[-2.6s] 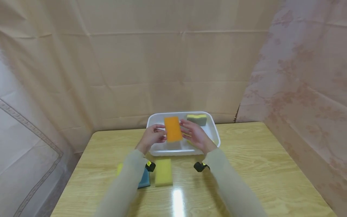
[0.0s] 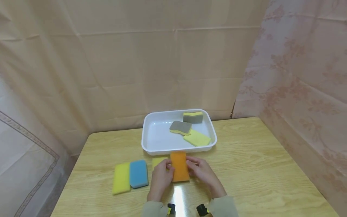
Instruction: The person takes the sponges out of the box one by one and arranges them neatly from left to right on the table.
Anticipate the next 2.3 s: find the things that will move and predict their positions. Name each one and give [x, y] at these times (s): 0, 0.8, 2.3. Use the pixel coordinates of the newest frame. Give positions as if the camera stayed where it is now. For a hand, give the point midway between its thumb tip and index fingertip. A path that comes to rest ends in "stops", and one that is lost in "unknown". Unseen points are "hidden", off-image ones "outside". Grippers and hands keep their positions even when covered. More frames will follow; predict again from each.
right hand: [186, 160] [184, 164] [189, 153]

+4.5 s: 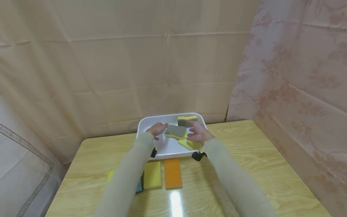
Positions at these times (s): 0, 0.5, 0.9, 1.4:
left hand: [166, 124] [167, 127] [169, 131] [173, 133]

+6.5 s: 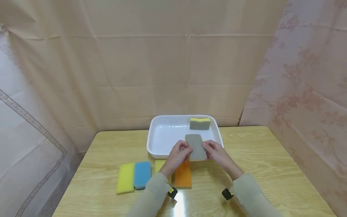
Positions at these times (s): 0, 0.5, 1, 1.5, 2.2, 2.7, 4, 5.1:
gray and yellow sponge: [196, 148] [196, 148] [199, 151] [205, 158] [206, 169] [205, 173] [201, 174] [200, 174]
left hand: [191, 147] [191, 148] [194, 152] [199, 160] [201, 166] [200, 169] [194, 170] [192, 170]
right hand: [202, 144] [203, 144] [206, 146] [212, 154] [214, 164] [212, 168] [207, 169] [206, 170]

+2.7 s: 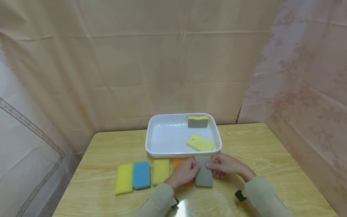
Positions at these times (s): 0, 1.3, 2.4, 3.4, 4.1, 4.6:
left hand: [198, 168] [193, 168] [191, 168] [191, 168] [190, 166] [190, 153]
right hand: [211, 166] [206, 168] [205, 168] [205, 169] [205, 163] [204, 142]

